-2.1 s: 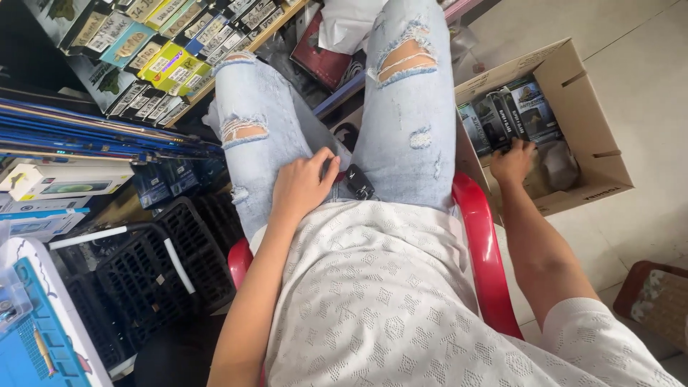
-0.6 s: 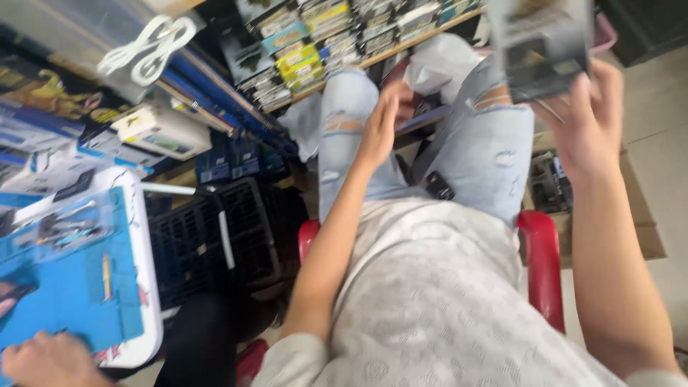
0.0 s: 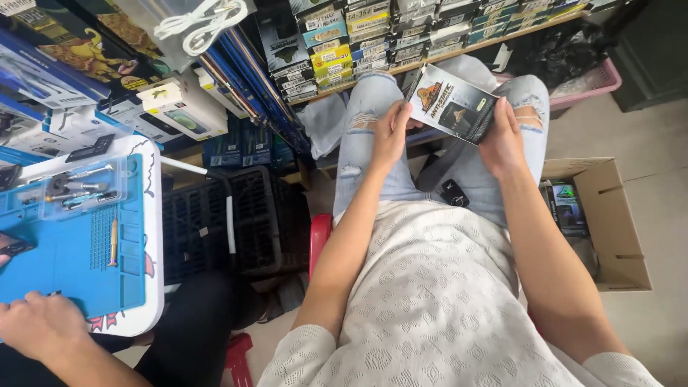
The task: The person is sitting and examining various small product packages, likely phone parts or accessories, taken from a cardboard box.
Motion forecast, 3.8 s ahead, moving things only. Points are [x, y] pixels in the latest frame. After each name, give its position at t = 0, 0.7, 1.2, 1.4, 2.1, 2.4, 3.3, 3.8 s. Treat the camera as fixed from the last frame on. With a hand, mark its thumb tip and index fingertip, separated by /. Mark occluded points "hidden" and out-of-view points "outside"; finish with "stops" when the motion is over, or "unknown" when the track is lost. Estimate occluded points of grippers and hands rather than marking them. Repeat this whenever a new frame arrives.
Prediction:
anti-static screen protector box: [453, 104] [467, 114] [467, 116] [465, 116] [462, 115] [465, 113] [464, 121] [462, 114]
left hand: [411, 102]/[420, 106] [420, 115]/[426, 107] [421, 114]/[425, 110] [418, 114]/[419, 111] [411, 114]/[411, 107] [407, 112]/[415, 109] [427, 118]/[439, 124] [426, 121]/[441, 130]
right hand: [502, 99]/[490, 95] [521, 94]/[502, 93] [519, 94]/[500, 92] [517, 94]/[499, 91] [515, 94]/[494, 90] [517, 91]/[499, 85] [484, 88]/[496, 67] [456, 111]/[482, 72]

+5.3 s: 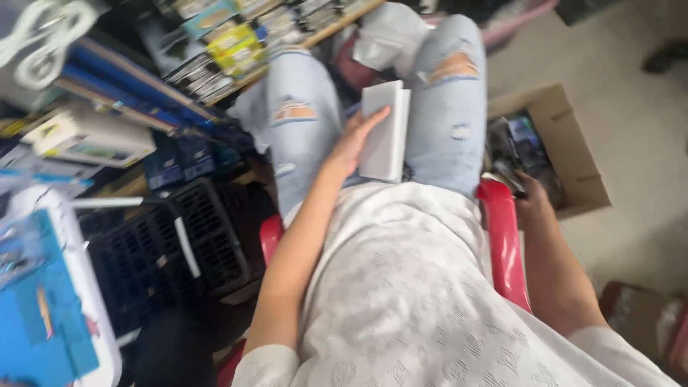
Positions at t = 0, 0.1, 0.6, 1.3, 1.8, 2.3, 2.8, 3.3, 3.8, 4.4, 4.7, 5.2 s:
anti-static screen protector box: [505, 178] [501, 178] [540, 188] [553, 192] stops
stack of white sleeves: [384, 131] [386, 134] [387, 131] [356, 130] [367, 137] [363, 128] [352, 117] [354, 132] [370, 147] [377, 157] stops
white paper sleeve: hidden hidden hidden hidden hidden [385, 123] [413, 81] [389, 98] [387, 107] [386, 103] [380, 102] [368, 101]
black screen protector with gold logo: hidden hidden hidden hidden hidden hidden hidden hidden hidden [418, 38] [459, 33] [398, 72]
left hand: [388, 110]/[383, 108] [395, 115]/[389, 110] [402, 113]/[391, 110] [362, 113]/[375, 99] [363, 109]/[397, 116] [384, 118]/[386, 121] [354, 103]/[353, 103] [348, 99]/[345, 86] [380, 121]/[386, 118] [376, 118]/[370, 134] [369, 112]/[373, 110] [367, 108]/[368, 128]
right hand: [505, 201]/[504, 175] [504, 196]/[508, 178] [554, 194]/[537, 192] [498, 63]/[497, 56] [369, 119]/[371, 96] [384, 87]/[389, 74] [446, 53]/[441, 51] [420, 66]/[420, 54] [415, 70]/[412, 76] [423, 51]/[418, 44] [490, 33]/[479, 43] [419, 55]/[413, 49]

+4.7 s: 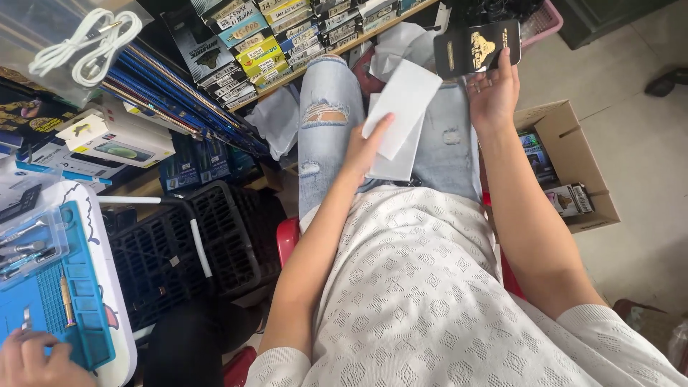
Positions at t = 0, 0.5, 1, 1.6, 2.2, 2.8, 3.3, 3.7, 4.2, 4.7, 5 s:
stack of white sleeves: [396, 161] [394, 161] [387, 154] [388, 157] [390, 157] [389, 159] [391, 158] [391, 153] [388, 150] stops
white paper sleeve: [401, 109] [389, 108] [378, 104] [382, 107] [384, 106] [382, 106] [382, 105] [378, 100] [367, 89] [375, 99] [364, 93]
black screen protector with gold logo: [477, 48] [420, 81] [402, 77] [406, 79] [411, 82] [409, 83] [410, 83] [407, 80] [394, 73] [398, 75] [387, 69]
left hand: [391, 117]/[393, 116] [388, 114]/[388, 133] [377, 110]/[385, 111] [380, 112]/[386, 122] [382, 112]/[390, 118] [388, 108]/[389, 133] [388, 108]/[385, 132] [386, 109]/[385, 132] [370, 108]/[378, 118] [374, 107]/[380, 108] [370, 102]/[377, 117]
right hand: [507, 49]/[496, 58] [441, 66]/[435, 60] [405, 101]/[396, 72] [435, 69]/[435, 41] [423, 78]/[406, 66] [393, 109]/[375, 104] [414, 83]/[416, 50] [403, 92]/[388, 86] [388, 123]/[371, 104] [413, 83]/[407, 58] [391, 118]/[377, 119]

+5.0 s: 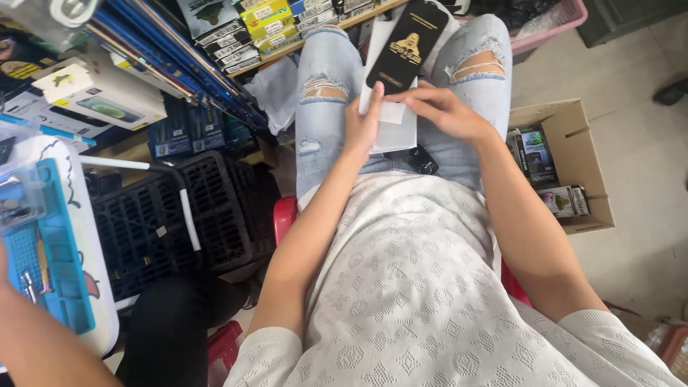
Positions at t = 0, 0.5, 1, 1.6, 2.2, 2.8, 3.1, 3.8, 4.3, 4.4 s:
stack of white sleeves: [394, 133] [399, 141] [400, 142] [398, 135] [397, 136] [392, 138] [393, 119] [389, 102] [391, 98] [391, 95]
white paper sleeve: [378, 71] [389, 79] [392, 83] [389, 76] [388, 71] [407, 110] [400, 114] [410, 124] stops
black screen protector with gold logo: [406, 47] [422, 61] [427, 65] [424, 61] [419, 55] [428, 68] [444, 59] [452, 41] [437, 56] [433, 58]
left hand: [384, 81]/[390, 98] [396, 91]/[395, 113] [397, 96]/[399, 111] [401, 89]/[396, 114] [395, 81]/[394, 107] [388, 84]/[390, 83] [390, 89]/[381, 116] [406, 100]/[416, 106] stops
right hand: [405, 100]/[390, 101] [421, 75]/[420, 41] [447, 52]/[455, 19] [414, 81]/[402, 61] [434, 63]/[440, 29] [425, 64]/[422, 58] [451, 56]/[449, 46] [457, 53]/[457, 47] [441, 69]/[434, 54] [436, 74]/[429, 62]

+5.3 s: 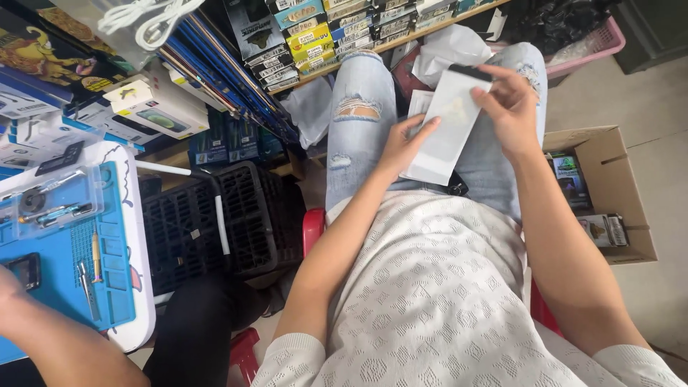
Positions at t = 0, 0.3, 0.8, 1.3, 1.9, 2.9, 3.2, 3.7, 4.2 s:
stack of white sleeves: [419, 113] [423, 127] [439, 141] [446, 141] [436, 138] [427, 158] [429, 156] [431, 164] [438, 163]
white paper sleeve: [446, 127] [454, 126] outside [570, 228] [586, 237] stops
black screen protector with gold logo: hidden hidden hidden hidden hidden hidden hidden [482, 88] [495, 80]
left hand: [439, 122]/[443, 119] [437, 128]/[437, 125] [448, 130]/[453, 125] [454, 133]/[461, 124] [438, 127]/[447, 120] [445, 133]/[447, 128] [446, 134]/[448, 129] [456, 135]/[443, 146] [461, 130]/[447, 145]
right hand: [473, 89]/[478, 70] [473, 96]/[477, 85] outside [583, 235]/[588, 227] [601, 125]/[597, 122] [482, 89]/[477, 98] [469, 99]/[471, 99] [490, 82]/[486, 80] [484, 81]/[479, 85]

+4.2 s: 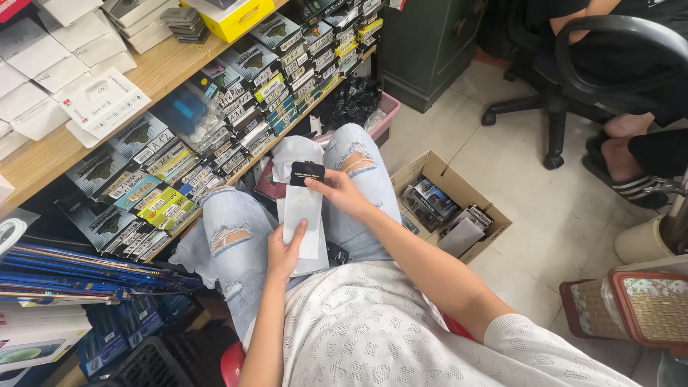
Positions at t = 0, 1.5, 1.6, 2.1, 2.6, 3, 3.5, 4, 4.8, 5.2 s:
white paper sleeve: [303, 220] [278, 215] [275, 215] [281, 216] [272, 217] stops
black screen protector with gold logo: [307, 175] [292, 189] [287, 189] [295, 190] [287, 190] [289, 188] [282, 189] [282, 185] [288, 189] [287, 189]
left hand: [310, 217]/[308, 231] [286, 217]/[292, 227] [282, 217]/[290, 226] [289, 217]/[296, 227] [280, 217]/[289, 227] [285, 216]/[293, 225] [280, 217]/[288, 225] [279, 215]/[289, 222] [283, 217]/[292, 227] [285, 218]/[293, 229]
right hand: [300, 180]/[299, 183] [294, 203]/[278, 183] [287, 219]/[271, 203] [296, 197]/[282, 188] [291, 221]/[274, 203] [297, 194]/[285, 184] [292, 205]/[278, 190] [294, 221]/[284, 221] [290, 222]/[274, 203] [287, 212]/[273, 201]

